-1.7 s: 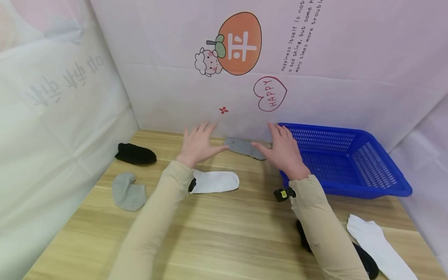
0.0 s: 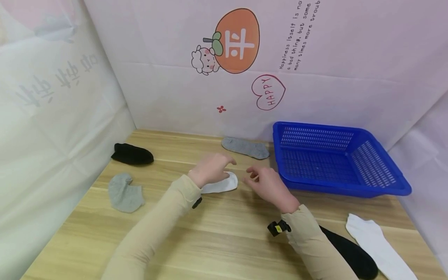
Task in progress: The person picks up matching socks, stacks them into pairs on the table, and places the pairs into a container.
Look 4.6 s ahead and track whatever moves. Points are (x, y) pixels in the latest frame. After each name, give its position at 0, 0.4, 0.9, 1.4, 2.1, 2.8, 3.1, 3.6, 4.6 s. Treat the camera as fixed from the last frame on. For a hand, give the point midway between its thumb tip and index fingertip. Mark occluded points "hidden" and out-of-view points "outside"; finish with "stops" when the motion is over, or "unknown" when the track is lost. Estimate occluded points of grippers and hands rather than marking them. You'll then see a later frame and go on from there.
white ankle sock: (218, 186) (218, 190) (217, 189) (217, 183) (222, 177) (237, 166) (238, 164) (234, 161) (233, 158)
left hand: (236, 169) (238, 178) (233, 180) (234, 168) (238, 154) (243, 147) (243, 144) (233, 144) (217, 144)
right hand: (249, 176) (251, 179) (250, 180) (248, 181) (244, 181) (241, 182) (245, 179) (248, 174) (256, 165)

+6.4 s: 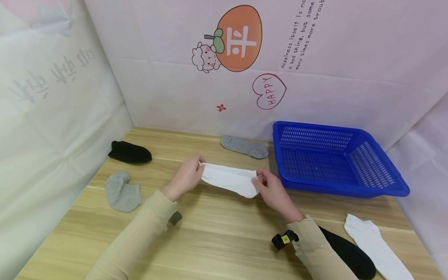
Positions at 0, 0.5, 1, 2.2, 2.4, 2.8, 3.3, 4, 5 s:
left hand: (209, 164) (205, 166) (206, 172) (204, 176) (204, 176) (203, 176) (204, 174) (218, 177) (220, 182)
right hand: (257, 177) (257, 179) (254, 179) (248, 185) (249, 185) (249, 186) (250, 185) (244, 184) (245, 186)

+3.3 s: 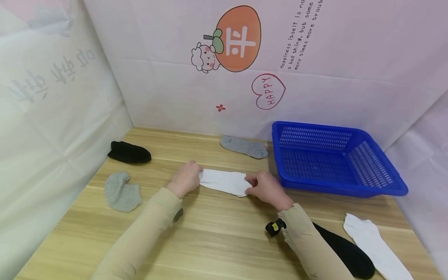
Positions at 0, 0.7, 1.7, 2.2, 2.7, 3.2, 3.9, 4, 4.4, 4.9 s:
left hand: (204, 174) (218, 177) (220, 182) (219, 173) (223, 164) (222, 164) (223, 168) unknown
right hand: (249, 185) (243, 184) (244, 185) (243, 176) (253, 167) (268, 164) (313, 168) (324, 168) (355, 171) (369, 195)

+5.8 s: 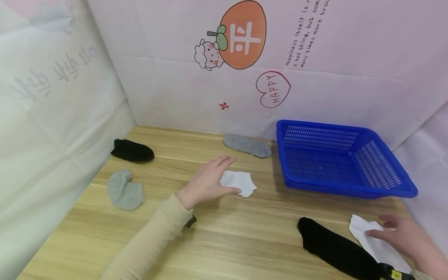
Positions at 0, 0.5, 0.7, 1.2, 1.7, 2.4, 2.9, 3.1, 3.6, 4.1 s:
white ankle sock: (379, 247) (376, 245) (375, 244) (371, 241) (351, 212) (320, 191) (305, 182) (299, 180) (284, 176) (272, 172)
left hand: (242, 174) (245, 177) (244, 177) (245, 178) (247, 176) (252, 172) (253, 174) (255, 174) (259, 176) (262, 181)

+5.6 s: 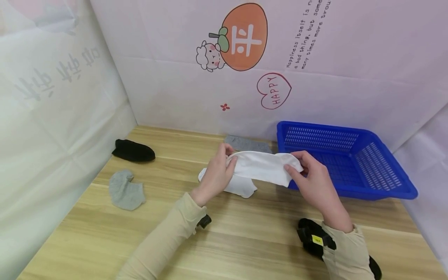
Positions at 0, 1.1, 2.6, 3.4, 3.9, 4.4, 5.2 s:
white ankle sock: (262, 167) (263, 163) (263, 161) (255, 161) (251, 164) (248, 164) (238, 164)
left hand: (239, 154) (238, 156) (237, 153) (232, 149) (233, 147) (228, 145) (217, 146)
right hand: (291, 161) (295, 159) (288, 173) (285, 172) (277, 163) (276, 162) (269, 164)

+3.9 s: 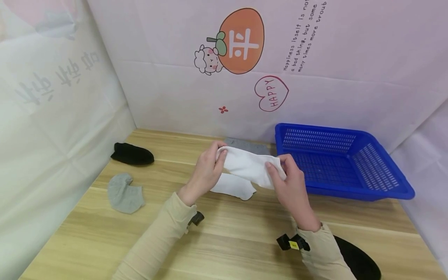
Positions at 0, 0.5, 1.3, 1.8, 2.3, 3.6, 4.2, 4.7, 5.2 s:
white ankle sock: (249, 166) (246, 165) (236, 166) (230, 168) (229, 174) (228, 180) (225, 183) stops
left hand: (232, 149) (226, 147) (215, 148) (208, 150) (206, 162) (205, 174) stops
right hand: (275, 164) (274, 163) (267, 165) (258, 169) (257, 171) (256, 174) (256, 177) stops

